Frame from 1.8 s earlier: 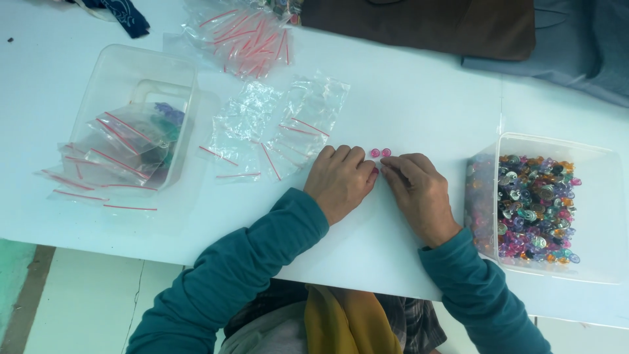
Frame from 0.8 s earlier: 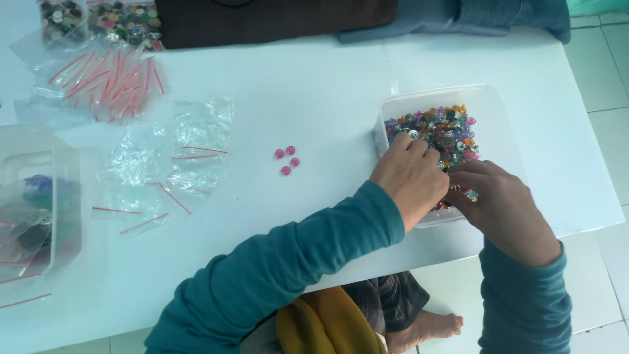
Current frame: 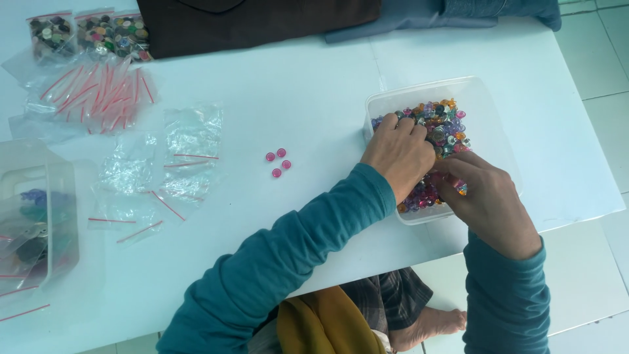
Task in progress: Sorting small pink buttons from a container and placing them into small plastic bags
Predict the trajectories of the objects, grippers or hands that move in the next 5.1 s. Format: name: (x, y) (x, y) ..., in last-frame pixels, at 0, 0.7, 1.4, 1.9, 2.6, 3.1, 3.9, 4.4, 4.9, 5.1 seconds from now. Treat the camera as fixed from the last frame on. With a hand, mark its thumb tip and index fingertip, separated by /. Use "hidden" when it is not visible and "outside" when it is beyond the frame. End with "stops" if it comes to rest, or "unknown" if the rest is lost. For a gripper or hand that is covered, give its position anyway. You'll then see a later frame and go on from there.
small pink button: hidden (343, 205) (297, 188) stops
small pink button: hidden hidden hidden hidden hidden hidden (280, 226) (291, 215) (285, 213) (286, 213)
small pink button: hidden hidden hidden hidden hidden hidden (311, 219) (304, 207) stops
left hand: (411, 164)/(416, 160) (269, 186)/(265, 197) (278, 200)/(277, 197) (295, 202)/(286, 195) (422, 208)/(423, 180) (428, 197)/(421, 183) (275, 233)/(267, 228) (289, 220)/(278, 214) (284, 221)/(275, 211) (301, 216)/(295, 215)
right hand: (438, 183)/(431, 169) (338, 214)/(337, 204) (291, 194)/(284, 182) (312, 210)/(305, 197) (428, 204)/(430, 193) (429, 197)/(441, 191) (304, 227)/(301, 217) (295, 214)/(295, 206) (302, 219)/(300, 208) (323, 248)/(318, 233)

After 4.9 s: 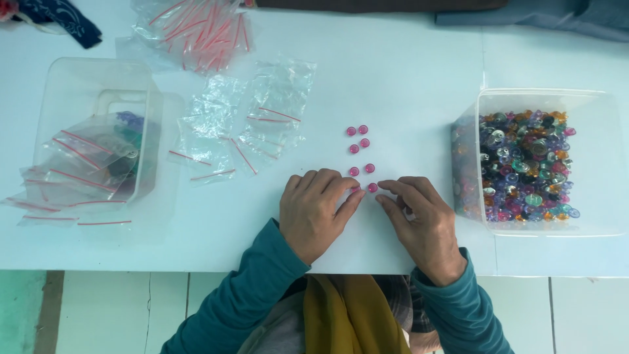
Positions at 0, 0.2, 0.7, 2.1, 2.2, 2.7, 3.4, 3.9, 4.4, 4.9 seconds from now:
small clear zip bag with red seal: (285, 90) (285, 90) (285, 90) (285, 90) (285, 90) (285, 90) (285, 90) (281, 87) (277, 87) (331, 89)
small pink button: hidden hidden hidden (389, 110) (361, 101) (353, 116) (348, 113) stops
small pink button: hidden hidden hidden (497, 154) (428, 146) (363, 116) hidden hidden hidden (358, 112)
left hand: (362, 195)/(354, 183) (391, 193)/(385, 190) (519, 197)/(522, 200) (388, 112)/(382, 108) (361, 103)/(356, 101) (348, 114)/(346, 112) (291, 125)/(290, 114) (285, 170)/(291, 147) (282, 170)/(283, 143) (282, 128)/(267, 90)
right hand: (380, 197)/(382, 186) (407, 231)/(406, 214) (557, 207)/(554, 197) (489, 157)/(505, 145) (429, 154)/(436, 140) (367, 117)/(365, 108) (327, 108)/(326, 98) (291, 119)/(294, 115) (283, 125)/(287, 119) (330, 104)/(329, 103)

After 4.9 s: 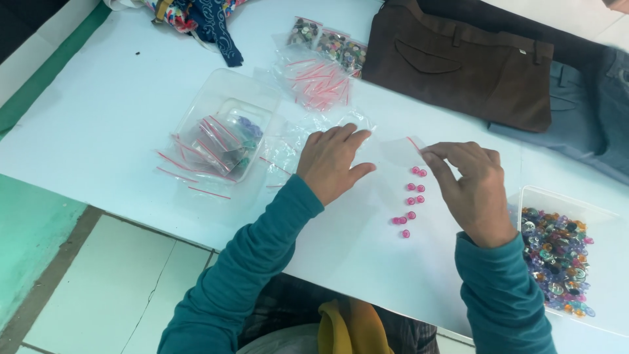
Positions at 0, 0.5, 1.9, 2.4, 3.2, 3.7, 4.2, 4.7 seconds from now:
small clear zip bag with red seal: (429, 146) (438, 151) (423, 162) (418, 165) (418, 167) (411, 150) (411, 154) (413, 155)
left hand: (373, 163)/(368, 134) (429, 159)/(428, 154) (425, 190)/(438, 146) (427, 196)/(433, 151) (428, 192)/(435, 158) (425, 172)/(425, 139) (425, 176)/(427, 143) (425, 178)/(427, 145)
right hand: (428, 155)/(426, 154) (457, 159)/(457, 149) (421, 179)/(428, 178) (427, 183)/(430, 187) (427, 186)/(425, 164) (438, 169)/(438, 158) (422, 172)/(427, 164) (428, 172)/(431, 165)

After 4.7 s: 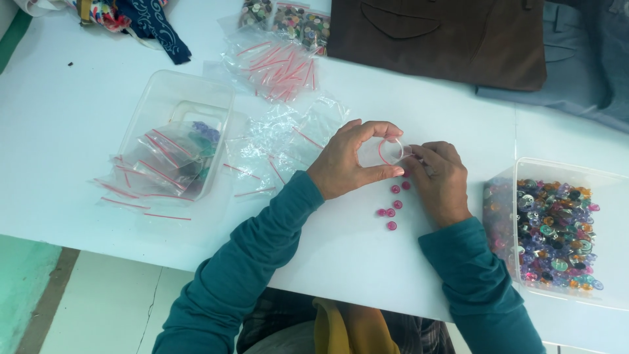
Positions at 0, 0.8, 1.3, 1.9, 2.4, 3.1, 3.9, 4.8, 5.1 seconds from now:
small clear zip bag with red seal: (380, 151) (384, 156) (384, 158) (387, 162) (345, 105) (382, 145) (384, 155) (389, 163) (383, 153)
small pink button: (397, 173) (397, 173) (397, 173) (397, 173) (397, 173) (407, 163) (418, 151) (396, 164) hidden
small pink button: (406, 174) hidden hidden hidden hidden hidden (425, 154) hidden hidden
small pink button: hidden (411, 155) (381, 158) (371, 158) hidden hidden hidden hidden hidden
left hand: (400, 172)/(399, 134) (400, 176)/(399, 136) (402, 179)/(400, 137) (405, 185)/(404, 141) (340, 99)/(339, 76) (401, 165)/(394, 121) (400, 175)/(398, 134) (403, 182)/(403, 142) (396, 172)/(394, 132)
right hand: (408, 158)/(411, 150) (414, 159)/(416, 147) (412, 160)/(415, 146) (416, 159)/(419, 146) (397, 173)/(399, 159) (398, 174)/(396, 166) (424, 153)/(426, 142) (411, 161)/(414, 148) (419, 158)/(414, 153)

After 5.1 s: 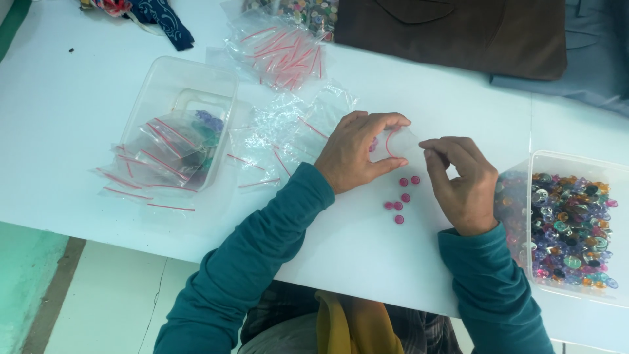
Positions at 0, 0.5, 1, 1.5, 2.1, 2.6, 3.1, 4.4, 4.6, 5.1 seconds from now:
small clear zip bag with red seal: (391, 144) (388, 139) (391, 144) (394, 150) (394, 151) (394, 153) (389, 142) (394, 149) (395, 152) (397, 157)
small pink button: (403, 181) (404, 180) (402, 177) (424, 147) (417, 148) hidden hidden hidden hidden hidden
small pink button: (415, 180) (414, 179) (423, 165) (433, 150) (428, 152) (426, 154) hidden hidden hidden hidden
small pink button: (405, 198) (405, 198) (405, 198) (405, 198) (405, 198) (405, 198) (405, 198) (416, 170) (427, 157) (421, 159)
small pink button: (398, 206) (398, 206) (398, 206) (398, 206) (398, 206) (398, 206) (398, 206) (423, 171) (435, 158) (430, 160)
left hand: (404, 164)/(404, 122) (403, 159)/(402, 117) (404, 164)/(404, 123) (406, 170)/(408, 129) (407, 171)/(409, 130) (406, 173)/(409, 132) (402, 161)/(402, 120) (406, 169)/(408, 129) (406, 171)/(408, 132) (407, 178)/(412, 138)
right hand: (429, 149)/(424, 144) (403, 185)/(402, 167) (403, 182)/(401, 171) (427, 150)/(428, 139) (419, 153)/(421, 139) (420, 154)/(421, 140) (416, 162)/(412, 157) (416, 175)/(417, 164) (425, 162)/(431, 151) (421, 163)/(426, 152)

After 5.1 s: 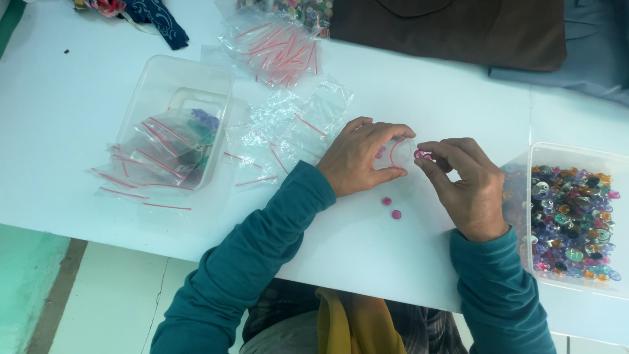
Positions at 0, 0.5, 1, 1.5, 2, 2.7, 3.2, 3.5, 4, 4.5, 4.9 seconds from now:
small clear zip bag with red seal: (395, 153) (397, 155) (385, 134) (385, 134) (396, 154) (397, 157) (390, 143) (391, 150) (398, 156) (420, 151) (421, 149)
small pink button: (386, 201) (386, 201) (386, 201) (387, 197) (424, 159) hidden hidden hidden hidden hidden hidden
small pink button: (396, 214) (396, 214) (396, 214) (411, 190) (429, 161) (415, 159) hidden hidden hidden hidden hidden
left hand: (405, 174)/(409, 134) (408, 177)/(412, 135) (400, 157)/(398, 112) (400, 155)/(399, 112) (407, 177)/(412, 138) (409, 181)/(412, 142) (391, 127)/(412, 114) (393, 130)/(413, 123) (400, 144)/(426, 135) (413, 171)/(418, 152) (405, 151)/(410, 154)
right hand: (419, 158)/(424, 147) (422, 157)/(425, 146) (401, 202)/(396, 174) (388, 204)/(383, 194) (420, 164)/(423, 151) (418, 162)/(425, 150) (430, 155)/(435, 127) (394, 166)/(415, 133) (397, 170)/(433, 120) (407, 162)/(414, 155) (403, 164)/(405, 163)

